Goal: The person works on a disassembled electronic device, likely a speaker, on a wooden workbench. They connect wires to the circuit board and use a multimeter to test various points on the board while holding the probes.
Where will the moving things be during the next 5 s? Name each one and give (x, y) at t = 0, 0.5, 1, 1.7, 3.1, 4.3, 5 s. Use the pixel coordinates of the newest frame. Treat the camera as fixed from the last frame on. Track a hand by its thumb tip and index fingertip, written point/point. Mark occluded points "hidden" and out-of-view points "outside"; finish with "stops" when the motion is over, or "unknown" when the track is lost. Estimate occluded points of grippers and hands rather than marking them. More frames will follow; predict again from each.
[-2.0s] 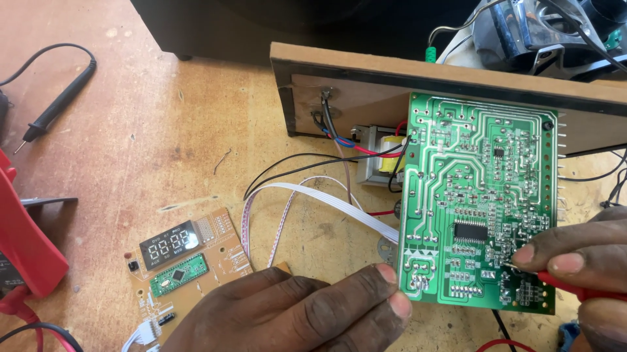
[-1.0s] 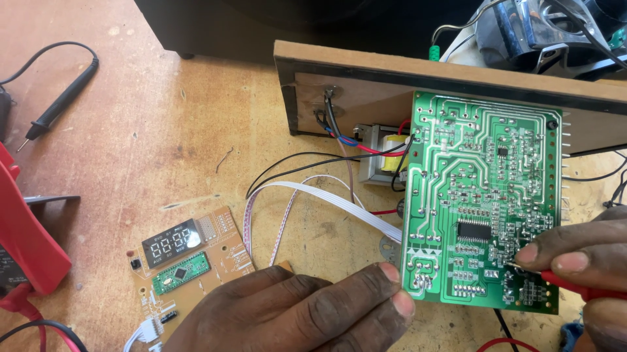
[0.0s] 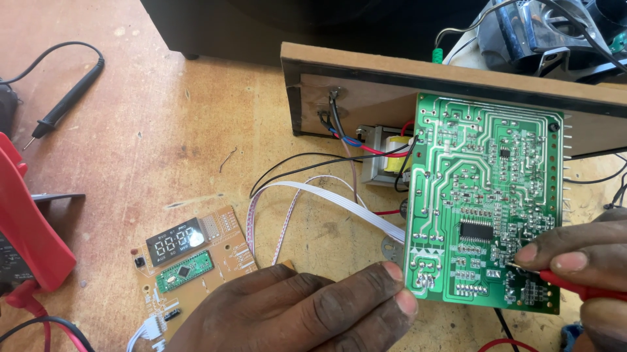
red multimeter probe: (575, 286) (577, 290) (585, 285) (586, 285) (570, 299) (572, 303) (562, 307)
right hand: (572, 294)/(547, 269) (577, 297)/(554, 263) (585, 309)/(576, 254) (583, 310)/(578, 255) (565, 318)/(542, 289) (569, 291)/(530, 256) (560, 327)/(546, 270)

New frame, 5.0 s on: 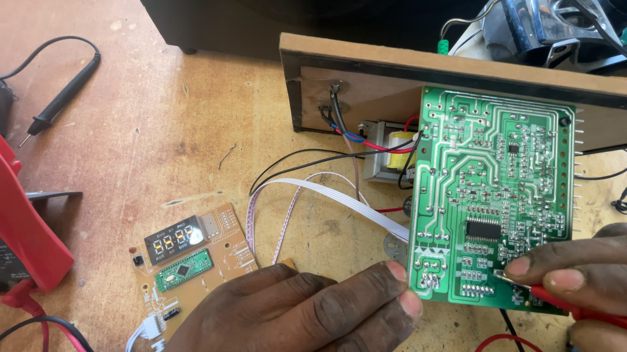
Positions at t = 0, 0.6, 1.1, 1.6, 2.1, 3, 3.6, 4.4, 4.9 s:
red multimeter probe: (566, 305) (571, 300) (588, 283) (572, 289) (573, 292) (569, 289) (563, 292) (569, 282) (566, 285)
left hand: (373, 309)/(414, 291) (371, 312)/(413, 293) (362, 323)/(409, 298) (363, 327)/(407, 297) (356, 322)/(405, 298) (377, 305)/(405, 290) (381, 304)/(404, 292) (347, 323)/(392, 301) (350, 324)/(396, 302)
right hand: (564, 325)/(551, 268) (573, 312)/(558, 262) (606, 291)/(571, 249) (590, 313)/(556, 249) (583, 307)/(559, 258) (584, 309)/(577, 255) (575, 307)/(568, 260) (595, 311)/(569, 254) (591, 298)/(568, 262)

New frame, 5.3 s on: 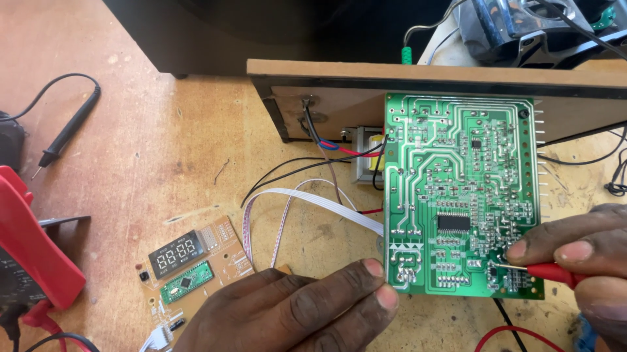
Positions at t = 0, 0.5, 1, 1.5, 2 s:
right hand: (583, 284)/(562, 253) (582, 284)/(559, 253) (585, 288)/(560, 250) (569, 267)/(539, 249) (573, 257)/(546, 285)

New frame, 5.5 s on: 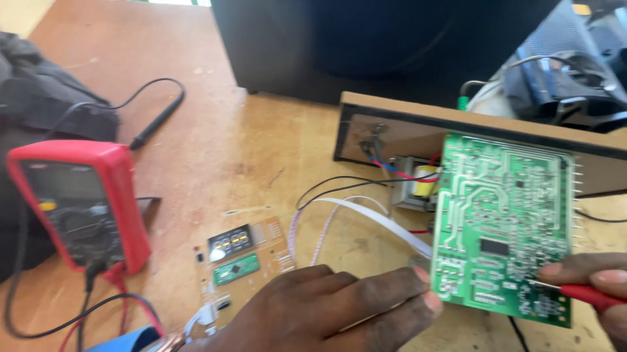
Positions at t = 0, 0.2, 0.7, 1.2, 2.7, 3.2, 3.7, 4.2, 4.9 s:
red multimeter probe: (591, 295) (587, 301) (581, 299) (584, 298) hidden hidden hidden (601, 285) (600, 273)
left hand: (391, 343)/(430, 304) (390, 328)/(431, 299) (389, 321)/(433, 297) (390, 329)/(432, 299) (383, 347)/(434, 296) outside/(442, 300) (379, 330)/(431, 298) (395, 319)/(435, 294) (396, 319)/(439, 291)
right hand: (594, 296)/(549, 276) (611, 313)/(589, 274) (604, 310)/(584, 277) (607, 302)/(582, 280) unknown

